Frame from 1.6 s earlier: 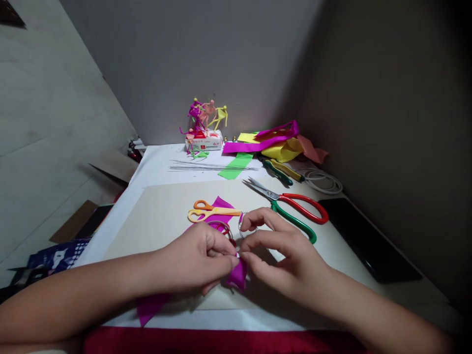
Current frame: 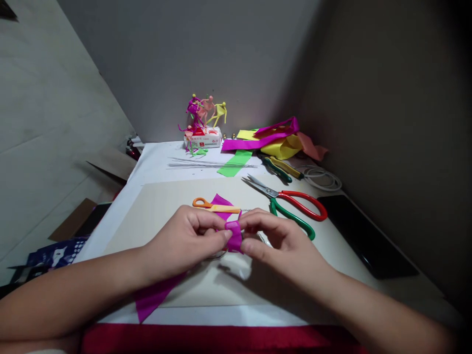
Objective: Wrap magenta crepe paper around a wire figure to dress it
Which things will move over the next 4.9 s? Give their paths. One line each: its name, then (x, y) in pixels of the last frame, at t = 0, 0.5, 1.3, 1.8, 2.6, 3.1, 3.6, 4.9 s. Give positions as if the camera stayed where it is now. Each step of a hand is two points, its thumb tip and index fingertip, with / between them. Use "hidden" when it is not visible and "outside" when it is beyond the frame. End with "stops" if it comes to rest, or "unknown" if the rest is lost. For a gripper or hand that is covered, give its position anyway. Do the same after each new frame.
small magenta crepe paper strip: (234, 237) (261, 210) (258, 220) (262, 222) (265, 240) (277, 200) (248, 247) (238, 244)
twisted wire figure: (250, 228) (250, 228) (250, 228) (250, 230) (244, 219) (250, 253) (252, 264) (254, 263)
left hand: (232, 234)/(233, 244) (237, 245)/(241, 250) (239, 257)/(243, 235) (235, 254)/(244, 239) (231, 220)/(237, 212) (234, 237)/(223, 252) (238, 244)/(227, 261) (238, 236)/(225, 249)
right hand: (239, 240)/(235, 231) (262, 204)/(262, 204) (255, 214)/(258, 219) (257, 214)/(261, 217) (258, 229)/(262, 226) (281, 190)/(282, 191) (245, 234)/(243, 232) (243, 240)/(245, 230)

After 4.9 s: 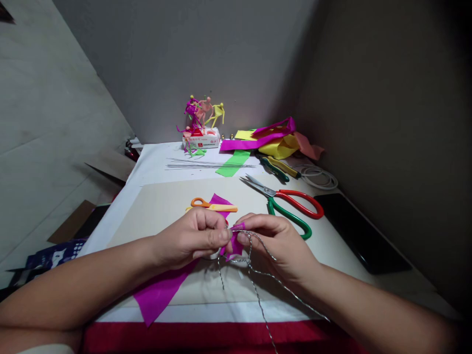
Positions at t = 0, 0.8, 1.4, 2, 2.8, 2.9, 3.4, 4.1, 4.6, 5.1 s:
small magenta crepe paper strip: (235, 242) (237, 243) (238, 243) (238, 242) (245, 255) (245, 255) (246, 255) (235, 254) (234, 234) (235, 244)
twisted wire figure: (247, 258) (247, 257) (244, 258) (244, 260) (247, 267) (247, 267) (247, 269) (235, 265) (231, 253) (233, 260)
left hand: (234, 234)/(222, 247) (235, 230)/(228, 250) (232, 226)/(228, 249) (234, 226)/(227, 249) (241, 237)/(221, 253) (240, 240)/(222, 253) (245, 243)/(223, 255) (238, 237)/(219, 252) (236, 233)/(239, 234) (238, 240)/(238, 252)
right hand: (240, 238)/(242, 228) (240, 238)/(241, 227) (240, 239)/(243, 228) (240, 236)/(242, 228) (247, 224)/(241, 230) (246, 230)/(249, 235) (243, 231)/(247, 237) (241, 237)/(241, 242) (243, 225)/(240, 231) (238, 233)/(245, 242)

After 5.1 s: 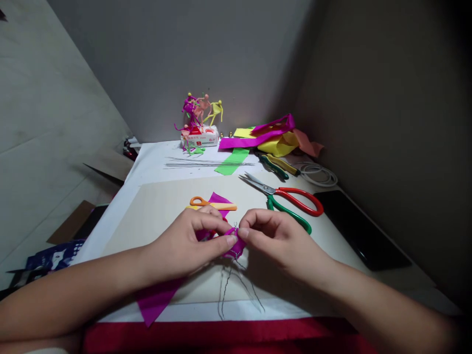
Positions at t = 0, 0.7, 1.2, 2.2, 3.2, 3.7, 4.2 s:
small magenta crepe paper strip: (235, 243) (234, 240) (241, 236) (245, 230) (246, 231) (244, 226) (241, 229)
twisted wire figure: (232, 259) (232, 256) (235, 249) (241, 254) (238, 260) (237, 263) (233, 266)
left hand: (237, 239)/(237, 250) (230, 236)/(233, 244) (234, 235)/(231, 252) (239, 235)/(240, 251) (234, 243)/(242, 256) (230, 241)/(236, 243) (230, 239)/(244, 226)
right hand: (237, 231)/(244, 240) (244, 232)/(244, 220) (253, 245)/(250, 224) (242, 223)/(244, 224) (235, 236)/(242, 235) stops

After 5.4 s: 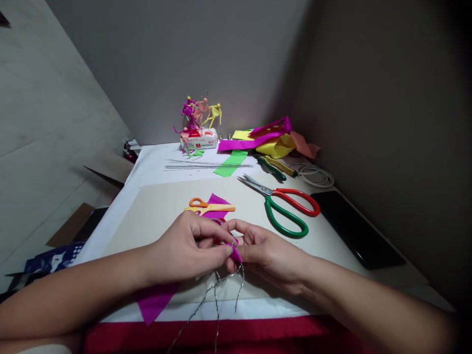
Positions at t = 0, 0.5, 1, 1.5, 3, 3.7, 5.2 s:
small magenta crepe paper strip: (235, 254) (233, 253) (230, 242) (232, 242) (243, 228) (238, 231) (237, 234)
twisted wire figure: (222, 275) (223, 269) (222, 262) (228, 260) (237, 246) (233, 259) (234, 261)
left hand: (231, 251)/(237, 254) (228, 246)/(228, 255) (226, 237)/(229, 244) (227, 240)/(228, 242) (231, 235)/(231, 248) (234, 244)/(228, 262) (233, 238)/(244, 226)
right hand: (225, 256)/(221, 238) (233, 230)/(234, 225) (228, 247)/(237, 231) (239, 238)/(240, 225) (240, 226)/(241, 220) (234, 234)/(237, 234) (236, 239)/(230, 222)

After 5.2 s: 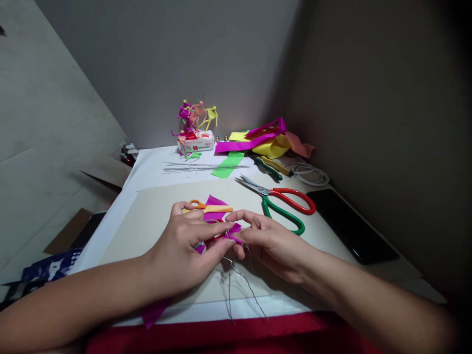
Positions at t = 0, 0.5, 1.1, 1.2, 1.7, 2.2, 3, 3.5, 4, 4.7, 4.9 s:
small magenta crepe paper strip: (234, 234) (234, 234) (232, 239) (231, 237) (228, 244) (225, 245) (227, 239) (235, 241) (240, 235) (238, 224) (236, 221)
left hand: (231, 238)/(240, 226) (232, 239)/(242, 221) (235, 242)/(235, 257) (234, 239)/(227, 255) (230, 234)/(225, 250) (225, 238)/(216, 258) (226, 232)/(214, 253) (228, 233)/(221, 253) (232, 237)/(224, 260) (231, 238)/(209, 258) (230, 237)/(210, 258)
right hand: (233, 239)/(227, 222) (233, 240)/(226, 224) (239, 245)/(227, 225) (239, 237)/(233, 220) (232, 235)/(239, 223) (232, 240)/(239, 226) (231, 244)/(237, 232) (239, 235)/(233, 236) (239, 234)/(238, 234) (232, 232)/(239, 225) (233, 230)/(242, 217)

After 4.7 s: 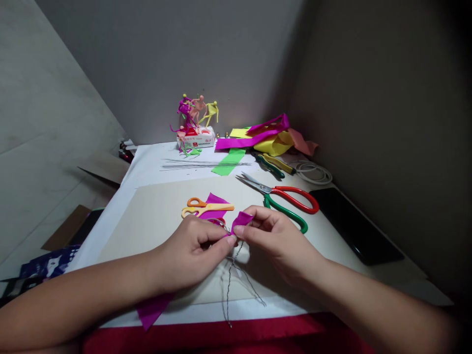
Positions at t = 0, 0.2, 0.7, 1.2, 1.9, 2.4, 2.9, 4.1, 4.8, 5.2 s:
small magenta crepe paper strip: (240, 223) (238, 220) (235, 222) (229, 230) (233, 241) (232, 235) (233, 224) (237, 230) (237, 234) (236, 234)
left hand: (232, 238)/(210, 259) (232, 237)/(210, 259) (228, 238)/(226, 252) (223, 232)/(225, 248) (223, 235)/(246, 216) (228, 236)/(241, 233) (229, 229)/(235, 233) (230, 238)/(235, 252) (224, 239)/(237, 239) (226, 239)/(245, 221)
right hand: (234, 232)/(241, 225) (236, 230)/(244, 216) (238, 228)/(245, 224) (232, 237)/(226, 230) (238, 237)/(242, 243) (238, 258)/(231, 244) (231, 232)/(234, 243) (233, 230)/(238, 230) (237, 234)/(235, 224) (238, 237)/(234, 223)

